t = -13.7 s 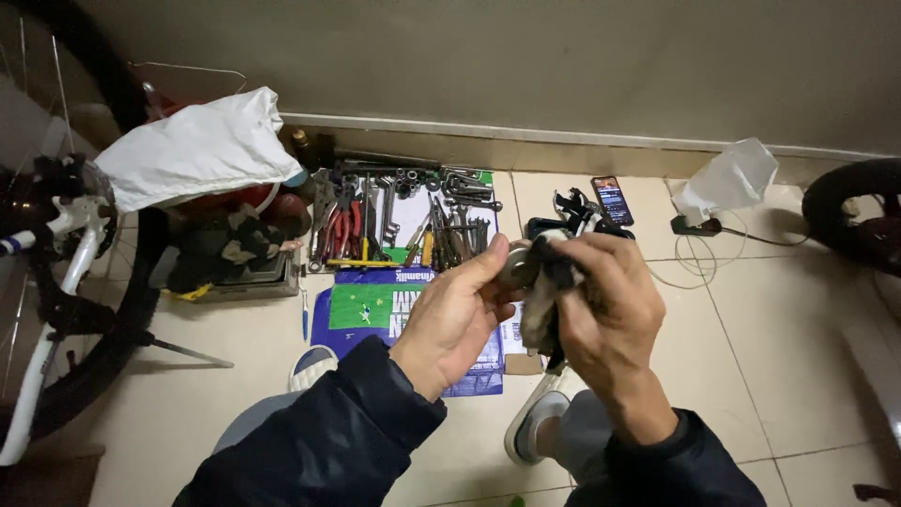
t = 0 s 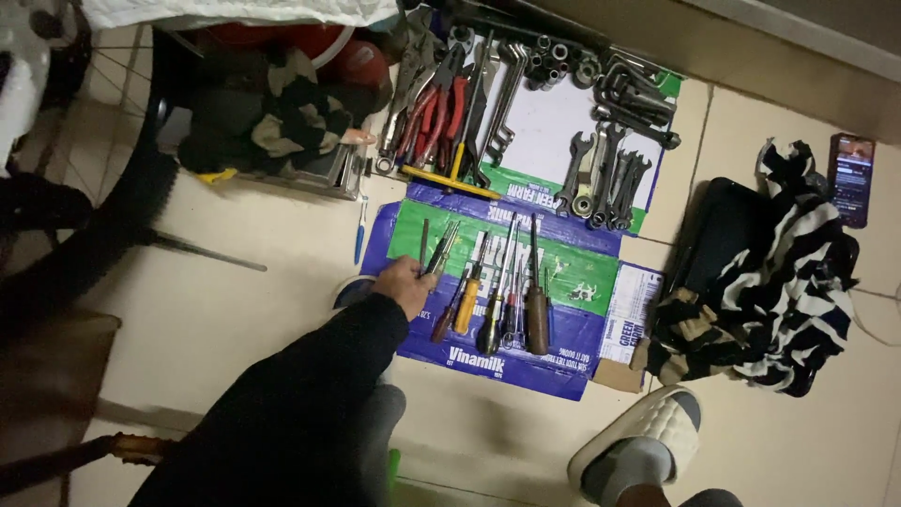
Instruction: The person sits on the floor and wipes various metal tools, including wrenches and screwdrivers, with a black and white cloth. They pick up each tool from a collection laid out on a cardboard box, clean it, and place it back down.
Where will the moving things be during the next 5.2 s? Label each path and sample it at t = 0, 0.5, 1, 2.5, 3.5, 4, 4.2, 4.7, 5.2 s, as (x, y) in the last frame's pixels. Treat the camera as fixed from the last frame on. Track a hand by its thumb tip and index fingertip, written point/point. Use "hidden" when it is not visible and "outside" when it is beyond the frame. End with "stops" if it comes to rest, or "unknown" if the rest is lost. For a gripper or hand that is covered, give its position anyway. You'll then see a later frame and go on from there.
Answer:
black and white wiping cloth: hidden hidden (820, 492) outside outside outside outside outside outside
dark metal tweezers: (422, 256) (424, 256) (486, 233) (701, 442) (753, 457) (785, 475) (748, 487) (754, 437) (768, 439)
left hand: (436, 280)/(419, 272) (428, 261)/(419, 257) (486, 261)/(471, 258) (664, 470)/(700, 402) outside/(723, 418) outside/(768, 442) outside/(768, 426) (731, 485)/(757, 421) (740, 482)/(775, 424)

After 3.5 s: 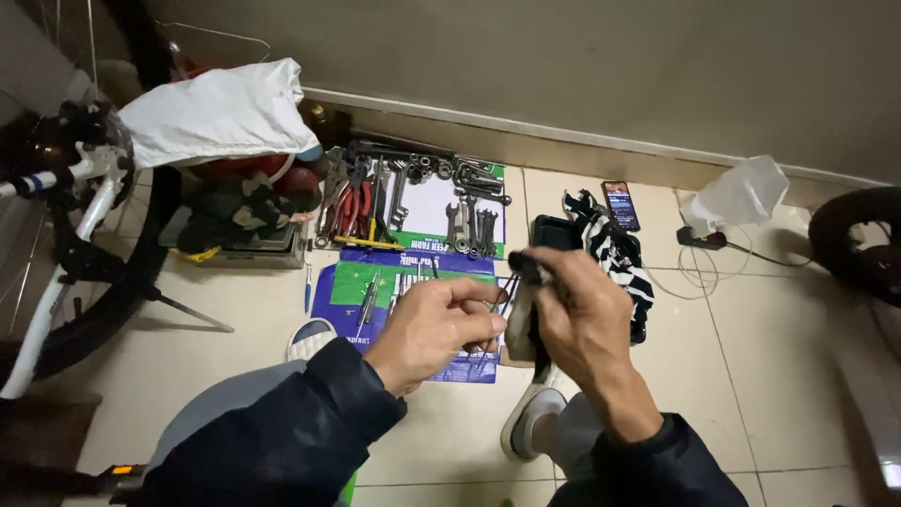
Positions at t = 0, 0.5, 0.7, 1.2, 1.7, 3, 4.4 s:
black and white wiping cloth: (527, 310) (537, 296) (518, 333) (516, 336) (513, 326) (516, 325) (545, 304)
left hand: (495, 324)/(496, 294) (507, 324)/(509, 293) (502, 313)/(507, 286) (490, 306)/(508, 289) (492, 303)/(511, 285) (500, 306)/(509, 279) (494, 297)/(513, 278)
right hand: (547, 288)/(521, 258) (555, 278)/(537, 242) (534, 305)/(511, 271) (530, 315)/(506, 289) (530, 310)/(515, 282) (543, 310)/(516, 278) (573, 285)/(558, 252)

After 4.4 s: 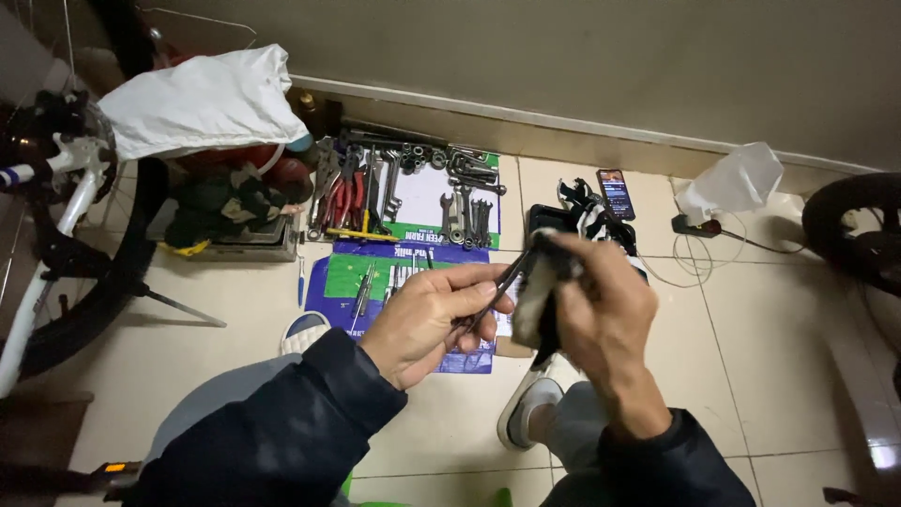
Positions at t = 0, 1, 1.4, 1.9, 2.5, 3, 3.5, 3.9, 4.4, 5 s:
black and white wiping cloth: (541, 293) (555, 296) (531, 274) (539, 266) (502, 310) (547, 291) (542, 279) (534, 262) (561, 258) (531, 265)
dark metal tweezers: (498, 290) (498, 263) (496, 255) (485, 287) (496, 269) (496, 299) (489, 273) (484, 276) (497, 244) (497, 271)
left hand: (489, 286)/(508, 267) (482, 272)/(498, 260) (482, 263)/(496, 254) (484, 263)/(503, 256) (486, 267)/(506, 259) (496, 276)/(515, 278) (473, 267)/(493, 265) (477, 262)/(495, 257) (484, 268)/(495, 251) (487, 290)/(500, 266)
right hand: (569, 273)/(553, 240) (590, 238)/(585, 220) (514, 300)/(540, 233) (527, 265)/(544, 231) (502, 298)/(517, 267) (551, 268)/(577, 233) (527, 284)/(541, 247) (521, 271)/(532, 249) (549, 253)/(566, 233) (521, 258)/(529, 240)

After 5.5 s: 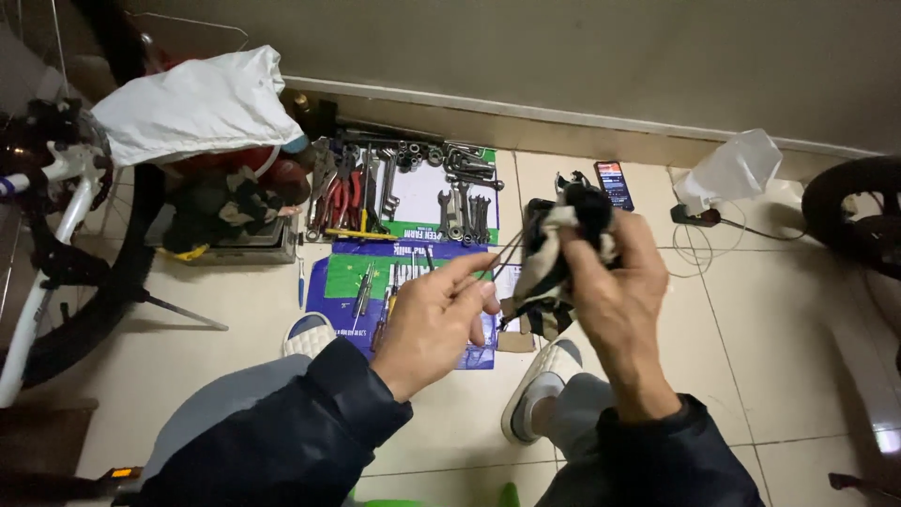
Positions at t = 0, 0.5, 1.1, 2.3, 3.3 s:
black and white wiping cloth: (560, 253) (547, 254) (569, 259) (546, 297) (527, 304)
dark metal tweezers: (500, 262) (503, 268) (498, 261) (499, 288) (465, 258)
left hand: (482, 288)/(495, 264) (493, 292)/(506, 264) (486, 283)/(496, 254) (489, 271)/(508, 269) (463, 250)/(477, 257)
right hand: (562, 236)/(573, 221) (540, 246)/(553, 224) (571, 237)/(582, 223) (529, 288)/(532, 245) (528, 273)/(529, 239)

